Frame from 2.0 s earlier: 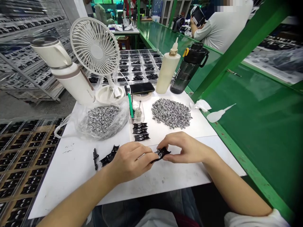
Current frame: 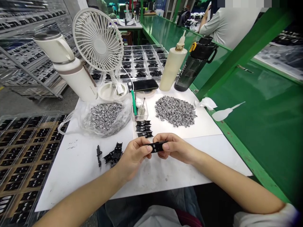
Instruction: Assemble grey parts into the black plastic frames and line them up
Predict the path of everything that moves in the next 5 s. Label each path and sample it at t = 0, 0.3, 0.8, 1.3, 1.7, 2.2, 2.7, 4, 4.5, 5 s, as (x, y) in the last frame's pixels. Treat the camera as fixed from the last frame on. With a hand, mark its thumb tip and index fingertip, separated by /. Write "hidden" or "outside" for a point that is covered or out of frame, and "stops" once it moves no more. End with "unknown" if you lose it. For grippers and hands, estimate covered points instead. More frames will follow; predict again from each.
small white squeeze bottle: (222, 114) (222, 114) (222, 114) (233, 114) (193, 137) (186, 142) (185, 142) (194, 140) (232, 113) (221, 114)
right hand: (163, 148)/(155, 145) (159, 148)/(153, 144) (221, 119)/(222, 113) (216, 113)/(229, 103) (183, 137)/(174, 134) (172, 143)/(168, 143) (170, 143)/(166, 143) (183, 140)/(176, 138) (234, 116)/(224, 109) (173, 112)/(170, 104)

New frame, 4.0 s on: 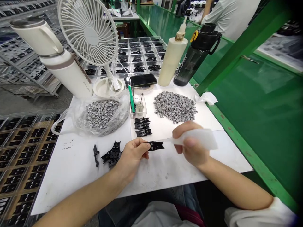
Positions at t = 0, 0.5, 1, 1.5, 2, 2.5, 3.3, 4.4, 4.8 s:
black plastic frame: (155, 146) (156, 145) (155, 145) (153, 143) (154, 144) (155, 144) (155, 145) (165, 149) (152, 143)
small white squeeze bottle: (197, 139) (234, 107) (225, 109) stops
thin metal pick: (141, 102) (141, 102) (141, 102) (140, 99) (164, 129) (163, 127) (145, 95) (141, 102) (141, 102)
left hand: (150, 144)/(149, 148) (150, 144)/(147, 148) (150, 143)/(146, 147) (148, 142)/(145, 147) (149, 142)/(147, 146) (149, 143)/(147, 147) (151, 144)/(148, 147) (156, 157)/(156, 156) (151, 151)/(144, 148)
right hand: (185, 139)/(177, 136) (236, 111)/(226, 104) (173, 108)/(170, 99) (143, 95)/(140, 97) (172, 119)/(167, 121) (169, 119)/(164, 121) (149, 88)/(145, 89) (173, 151)/(168, 143) (160, 146)/(156, 140)

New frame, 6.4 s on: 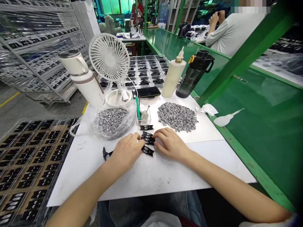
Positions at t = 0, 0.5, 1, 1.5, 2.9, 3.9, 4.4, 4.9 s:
black plastic frame: (148, 151) (140, 151) (138, 149) (143, 149) hidden hidden hidden hidden
black plastic frame: (147, 136) (150, 142) (152, 144) (151, 146) hidden hidden hidden hidden
left hand: (139, 147)/(142, 146) (146, 159)/(143, 135) (139, 155)/(142, 138) (154, 162)/(147, 132) (58, 128)/(47, 131) (62, 123)/(60, 120) (63, 120)/(60, 118) (65, 154)/(66, 141)
right hand: (156, 142)/(153, 138) (157, 146)/(153, 141) (154, 152)/(149, 135) (155, 150)/(151, 133) unknown

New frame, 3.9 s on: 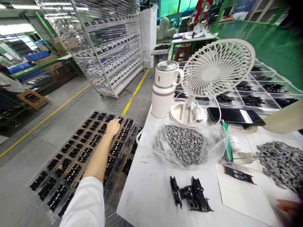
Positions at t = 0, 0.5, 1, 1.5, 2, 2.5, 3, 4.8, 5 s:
black plastic frame: hidden hidden hidden (208, 210) (218, 199) (262, 226) outside outside outside
left hand: (121, 123)/(119, 120) (122, 121)/(120, 118) (143, 176)/(140, 158) outside/(209, 189) (227, 211)/(221, 186) outside/(259, 214) outside outside outside

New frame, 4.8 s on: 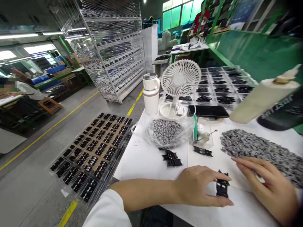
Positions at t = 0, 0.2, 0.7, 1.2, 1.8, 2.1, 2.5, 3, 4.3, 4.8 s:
black plastic frame: (222, 185) (212, 174) (217, 176) (216, 178) (221, 182) (219, 182) (219, 182) (219, 183) (228, 189) (236, 203)
small grey insert: hidden hidden (229, 175) (224, 179) (221, 181) (219, 181) (218, 182) (218, 182) (225, 188) (233, 198)
left hand: (236, 208)/(231, 179) (221, 189)/(219, 168) (227, 193)/(215, 162) (224, 195)/(217, 166) (227, 199)/(220, 169) (228, 200)/(218, 169) (229, 203)/(220, 171) (230, 203)/(219, 170) (230, 207)/(222, 173) (227, 219)/(234, 191)
right hand: (239, 167)/(233, 161) (239, 164)/(238, 159) (233, 177)/(231, 174) (228, 177)/(225, 174) (224, 181)/(223, 181) (222, 182)/(221, 181) (221, 183)/(223, 184) (222, 182)/(223, 181) (245, 189)/(249, 189) (246, 206)/(239, 195)

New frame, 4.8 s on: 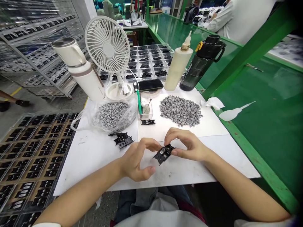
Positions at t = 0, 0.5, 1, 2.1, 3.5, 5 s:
black plastic frame: (164, 154) (164, 155) (158, 143) (158, 143) (157, 143) (155, 141)
left hand: (158, 171)/(161, 145) (154, 158)/(161, 156) (155, 146)/(155, 148) (156, 145)/(154, 141) (155, 146)/(152, 140) (153, 144)/(149, 140)
right hand: (170, 152)/(166, 146) (169, 154)/(166, 148) (163, 140)/(167, 141) (162, 144)/(159, 139) (161, 142)/(159, 139) (160, 142)/(158, 137)

